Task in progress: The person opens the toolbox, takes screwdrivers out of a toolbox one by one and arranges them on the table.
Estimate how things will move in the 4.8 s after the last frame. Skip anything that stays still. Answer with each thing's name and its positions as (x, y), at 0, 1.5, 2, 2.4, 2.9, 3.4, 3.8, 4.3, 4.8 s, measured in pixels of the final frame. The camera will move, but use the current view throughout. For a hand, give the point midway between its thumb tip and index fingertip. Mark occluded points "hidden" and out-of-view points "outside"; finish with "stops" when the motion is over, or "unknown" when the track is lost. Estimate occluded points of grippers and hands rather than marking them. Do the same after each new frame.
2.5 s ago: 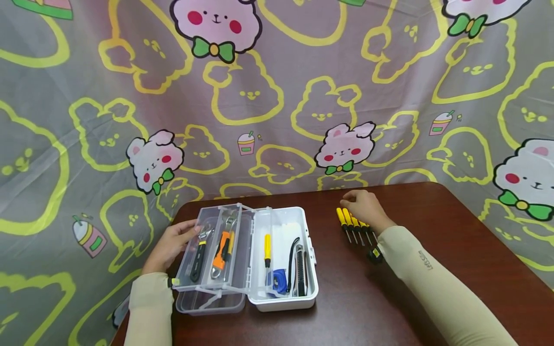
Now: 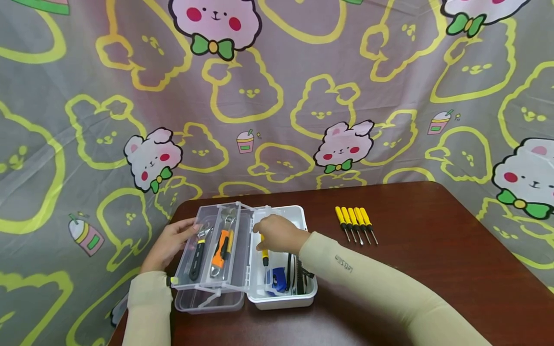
yellow-handled screwdriver: (265, 257) (258, 253) (260, 250) (260, 245) (264, 239) (272, 233) (282, 228) (294, 223) (309, 219)
right hand: (255, 242) (243, 235) (245, 229) (249, 222) (254, 215) (263, 209) (273, 204) (285, 200) (301, 195)

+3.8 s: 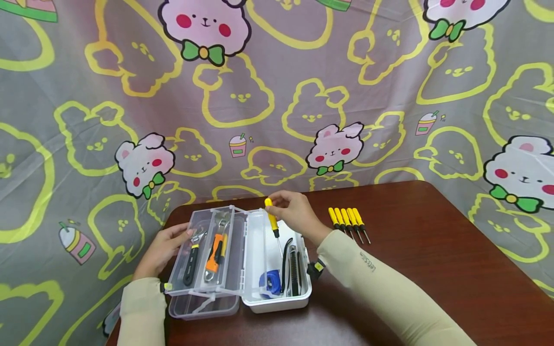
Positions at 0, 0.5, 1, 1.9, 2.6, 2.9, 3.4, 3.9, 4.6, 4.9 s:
yellow-handled screwdriver: (275, 230) (287, 225) (303, 220) (327, 214) (343, 211) (350, 209) (361, 209) (365, 210) stops
right hand: (266, 206) (278, 201) (294, 196) (319, 190) (336, 188) (342, 186) (353, 185) (358, 188) stops

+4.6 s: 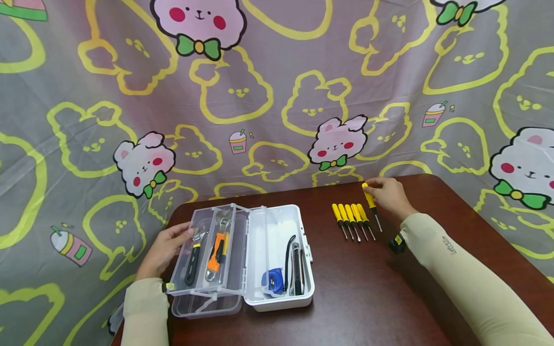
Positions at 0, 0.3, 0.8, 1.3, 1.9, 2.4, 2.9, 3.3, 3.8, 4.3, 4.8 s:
yellow-handled screwdriver: (373, 208) (373, 208) (374, 210) (374, 212) (374, 216) (374, 218) stops
right hand: (364, 186) (365, 187) (366, 190) (366, 193) (366, 198) (365, 201) (365, 204) stops

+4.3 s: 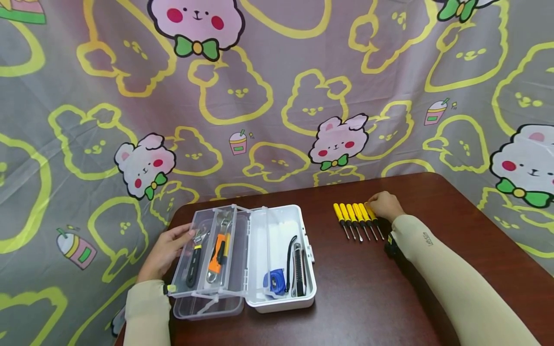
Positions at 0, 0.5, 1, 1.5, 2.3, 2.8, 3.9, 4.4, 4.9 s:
right hand: (367, 205) (370, 205) (361, 198) (349, 189) (324, 189) (307, 193) (269, 206) (254, 215) (245, 221)

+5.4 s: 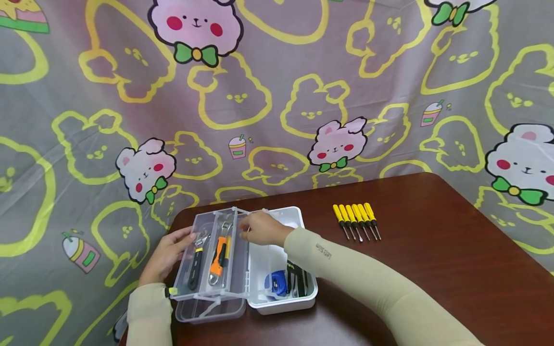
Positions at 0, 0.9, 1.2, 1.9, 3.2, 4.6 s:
yellow-handled screwdriver: hidden hidden hidden (235, 254) (256, 252) (251, 235)
right hand: (238, 233) (232, 250) (233, 251) (238, 250) (244, 236) (233, 219)

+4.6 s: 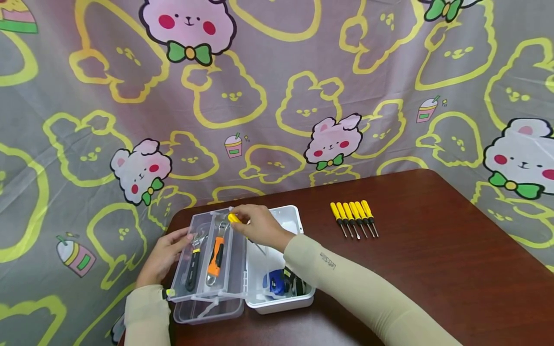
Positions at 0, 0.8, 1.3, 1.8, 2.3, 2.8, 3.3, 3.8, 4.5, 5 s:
yellow-handled screwdriver: (248, 235) (252, 228) (263, 220) (276, 214) (287, 210) (296, 205) (305, 202) (315, 201) (326, 199) (335, 197)
right hand: (229, 220) (235, 208) (248, 199) (261, 192) (272, 188) (283, 184) (293, 181) (305, 179) (317, 177) (326, 175)

